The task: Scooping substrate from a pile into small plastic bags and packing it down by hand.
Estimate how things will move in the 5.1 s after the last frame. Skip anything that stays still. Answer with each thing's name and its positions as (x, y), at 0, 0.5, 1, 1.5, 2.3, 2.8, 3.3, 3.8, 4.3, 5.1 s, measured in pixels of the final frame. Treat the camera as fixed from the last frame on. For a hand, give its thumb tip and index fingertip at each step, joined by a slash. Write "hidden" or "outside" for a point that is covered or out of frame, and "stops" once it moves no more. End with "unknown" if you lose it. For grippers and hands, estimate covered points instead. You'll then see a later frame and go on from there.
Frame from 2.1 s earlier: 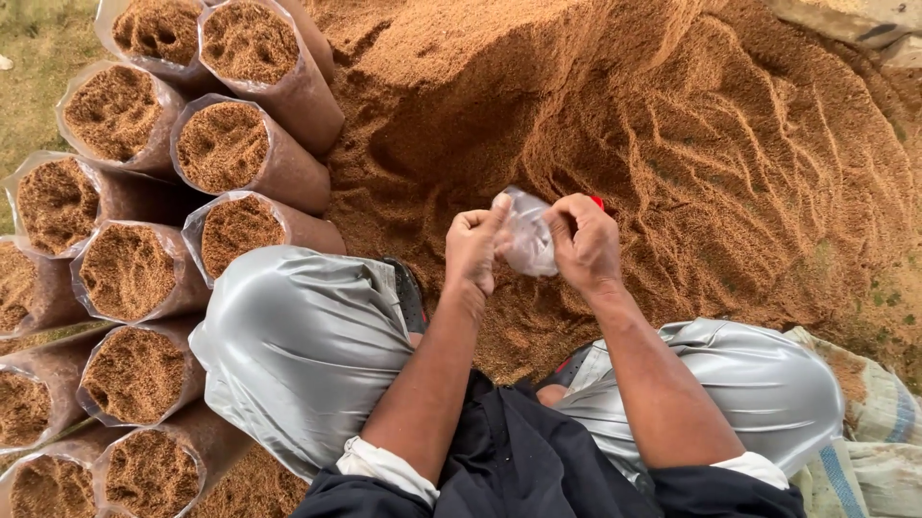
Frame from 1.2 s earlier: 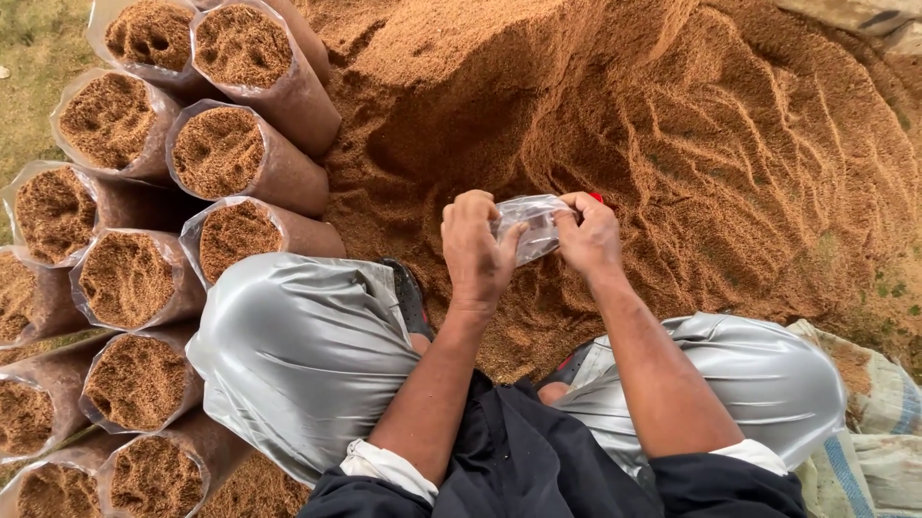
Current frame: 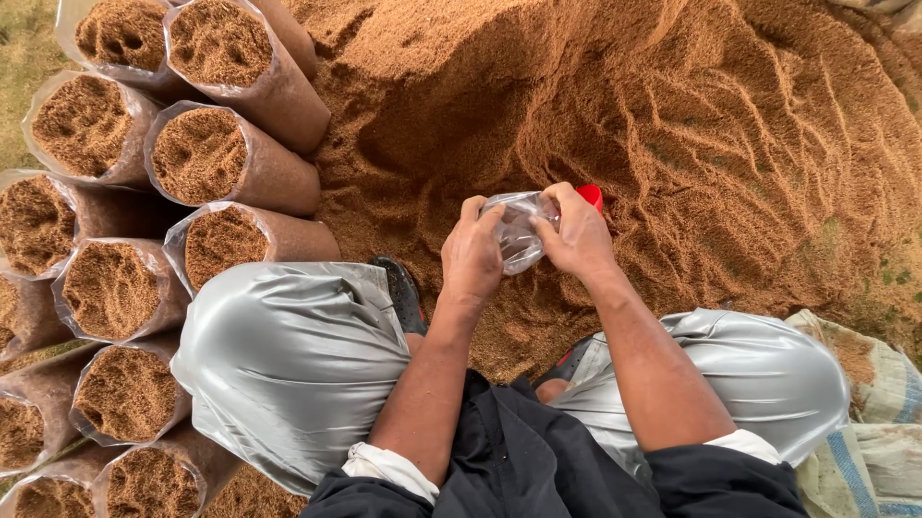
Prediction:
small clear plastic bag: (519, 230) (484, 189) (446, 176) (469, 162) (514, 153) (492, 137) (475, 133) (461, 143) (482, 158) (502, 152)
red plastic scoop: (589, 199) (576, 207) (565, 198) (536, 150) (570, 129) (517, 125) (567, 19) (525, 103) (566, 124) (579, 151)
left hand: (495, 242)/(506, 209) (462, 221)/(459, 190) (435, 213)/(417, 181) (466, 190)/(441, 166) (526, 171)/(509, 144) (497, 172)/(476, 130) (469, 163)/(438, 132) (452, 173)/(426, 139) (467, 185)/(449, 146) (496, 180)/(472, 139)
right hand: (542, 224)/(545, 204) (594, 187)/(616, 180) (558, 201)/(584, 198) (530, 151)/(548, 154) (578, 138)/(592, 124) (515, 163)/(538, 113) (563, 60)/outside (557, 117)/(537, 77) (568, 149)/(581, 107) (573, 162)/(590, 152)

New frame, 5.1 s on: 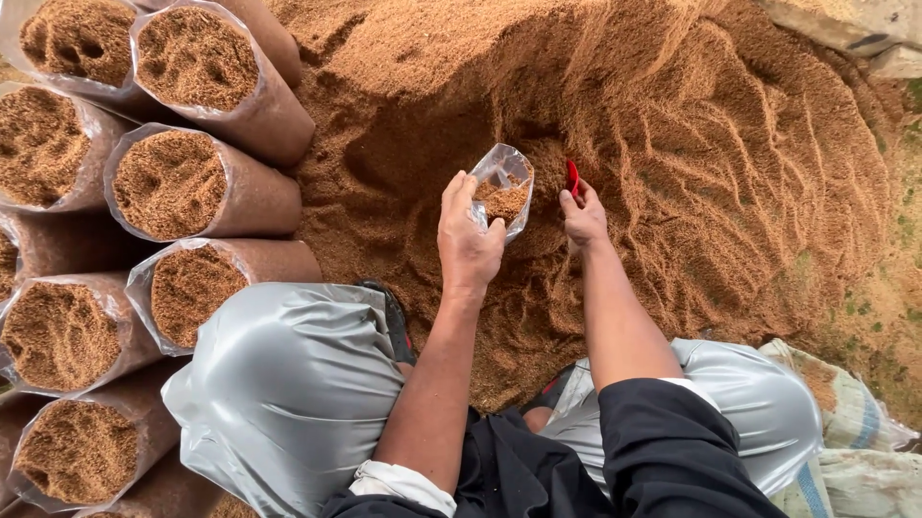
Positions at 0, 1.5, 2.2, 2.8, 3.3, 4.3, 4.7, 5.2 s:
small clear plastic bag: (501, 191) (497, 189) (487, 189) (508, 192) (501, 195) (490, 204) (500, 206) (520, 226)
red plastic scoop: (572, 180) (601, 213) (534, 212) (585, 192) (522, 231) (561, 232) (581, 300) (581, 300)
left hand: (494, 220)/(469, 175) (492, 229)/(463, 174) (479, 229)/(454, 176) (504, 237)/(481, 177) (504, 236)/(482, 175) (482, 243)/(459, 183) (484, 245)/(467, 188) (494, 257)/(478, 201)
right hand: (565, 190)/(582, 179) (596, 212)/(619, 196) (541, 205)/(551, 208) (598, 186)/(594, 177) (514, 212)/(539, 184) (554, 220)/(577, 213) (526, 215)/(526, 210) (560, 222)/(562, 220)

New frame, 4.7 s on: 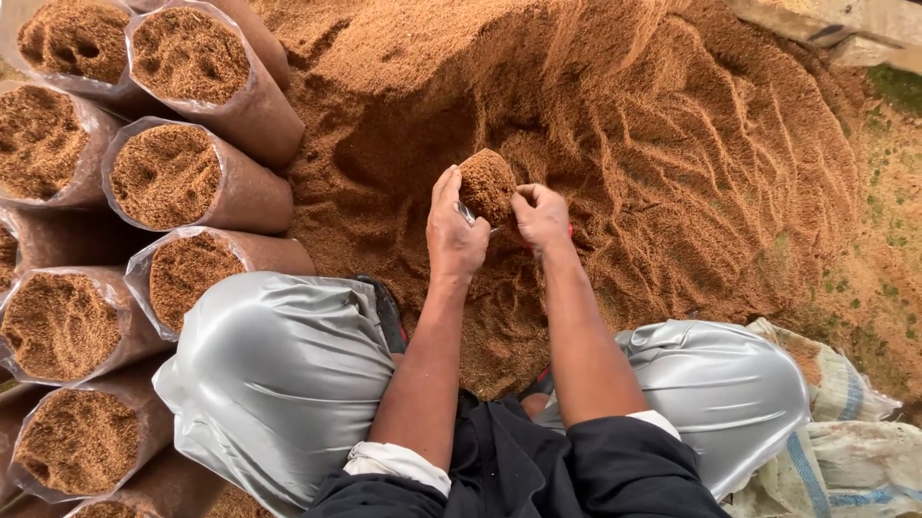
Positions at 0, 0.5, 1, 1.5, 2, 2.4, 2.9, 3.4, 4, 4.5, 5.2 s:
small clear plastic bag: (487, 189) (507, 203) (512, 204) (516, 208) (522, 214) (523, 209) (515, 215) (517, 200) (519, 195) (529, 194) (536, 193)
red plastic scoop: (569, 230) (569, 230) (569, 230) (569, 230) (569, 230) (569, 230) (560, 224) (629, 160) (592, 101) (574, 124) (585, 164)
left hand: (473, 223)/(454, 169) (483, 232)/(465, 179) (498, 227)/(473, 181) (503, 233)/(487, 185) (494, 223)/(500, 209) (491, 214)/(491, 217) (487, 218)/(485, 200) (496, 210)/(481, 182) (492, 212)/(483, 176) (506, 203)/(501, 172) (518, 209)/(509, 154)
right hand: (513, 198)/(513, 194) (544, 198)/(546, 197) (558, 199)/(556, 196) (554, 203)/(566, 189) (560, 197)/(555, 189) (557, 192)/(554, 187) (536, 232)/(556, 218) (608, 171)/(641, 171) (566, 127)/(592, 108) (566, 145)/(573, 131) (567, 200)/(581, 154)

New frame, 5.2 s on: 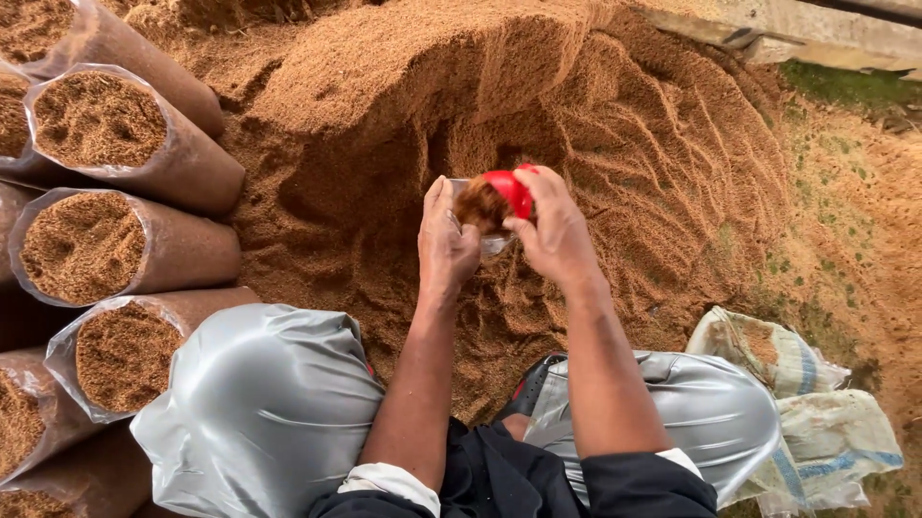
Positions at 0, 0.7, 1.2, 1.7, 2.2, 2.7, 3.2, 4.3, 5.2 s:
small clear plastic bag: (480, 216) (461, 223) (460, 211) (471, 208) (479, 214) (471, 221) (471, 225) (505, 229) (505, 243)
red plastic scoop: (510, 191) (541, 198) (491, 172) (525, 156) (503, 185) (544, 186) (563, 218) stops
left hand: (463, 233)/(449, 180) (439, 242)/(421, 192) (434, 231)/(418, 183) (453, 232)/(439, 184) (460, 226)/(448, 177) (449, 242)/(438, 190) (450, 247)/(442, 195) (482, 255)/(465, 231) (440, 248)/(461, 258)
right hand: (509, 220)/(516, 175) (531, 204)/(556, 191) (476, 176)/(493, 179) (527, 161)/(526, 156) (503, 213)/(514, 173) (534, 213)/(567, 183) (497, 217)/(505, 219) (485, 249)/(498, 247) (513, 236)/(511, 247)

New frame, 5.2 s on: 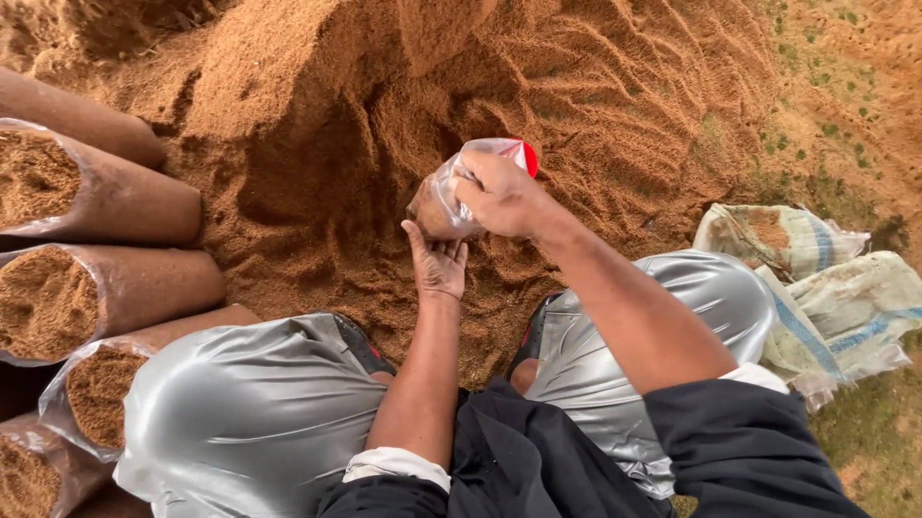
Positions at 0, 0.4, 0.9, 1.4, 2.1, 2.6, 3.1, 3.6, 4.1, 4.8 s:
small clear plastic bag: (461, 194) (465, 195) (446, 199) (448, 190) (450, 198) (450, 179) (460, 180) (453, 186) (449, 194) (452, 197)
left hand: (397, 216)/(431, 222) (406, 206)/(433, 211) (388, 204)/(408, 200) (401, 216)/(414, 220) (382, 213)/(413, 214) (390, 197)/(429, 206) (410, 213)/(436, 205) (408, 201)/(435, 210) (397, 208)/(423, 206) (385, 213)/(420, 210)
right hand: (460, 185)/(461, 196) (462, 181)/(457, 185) (454, 185)/(447, 192) (471, 171)/(460, 181) (462, 170)/(452, 179) (457, 257)/(457, 208) (464, 168)/(458, 175) (474, 153)/(466, 160) (471, 158)/(463, 167) (462, 160)/(454, 163)

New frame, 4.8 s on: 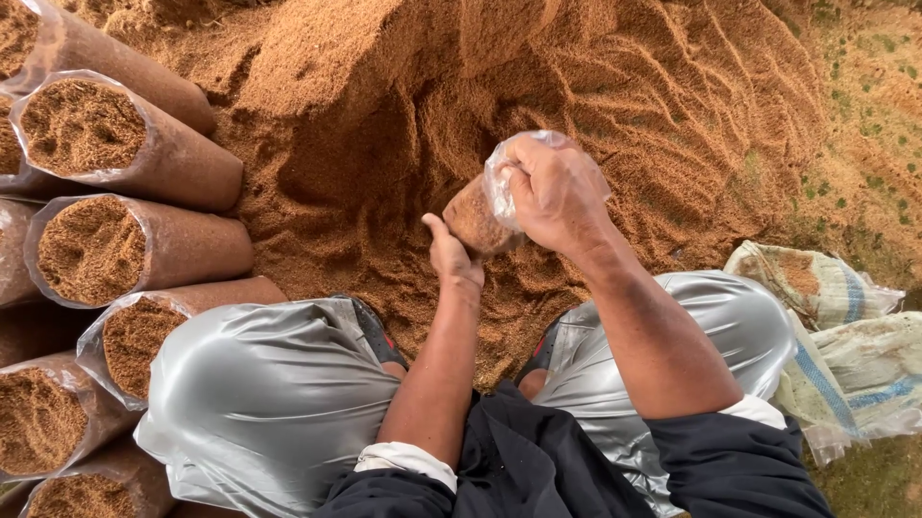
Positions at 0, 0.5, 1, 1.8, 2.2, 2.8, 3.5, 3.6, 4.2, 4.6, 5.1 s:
small clear plastic bag: (494, 199) (492, 189) (489, 188) (497, 183) (494, 189) (498, 179) (520, 171) (519, 172) (502, 195) (498, 194) (504, 171)
left hand: (424, 206)/(456, 208) (436, 204)/(461, 212) (425, 206)/(463, 201) (482, 207)/(473, 210) (446, 196)/(478, 213) (450, 207)/(448, 212) (496, 220)/(472, 196) (494, 221)/(479, 198) (461, 200)/(468, 207) (448, 201)/(466, 207) (440, 203)/(477, 198)
right hand: (513, 163)/(506, 165) (493, 221)/(501, 212) (497, 198)/(493, 179) (525, 154)/(520, 160) (519, 154)/(509, 165) (535, 133)/(519, 143) (561, 114)/(549, 124) (561, 114)/(551, 127) (515, 143)/(511, 160) (512, 147)/(507, 163) (479, 220)/(510, 195)

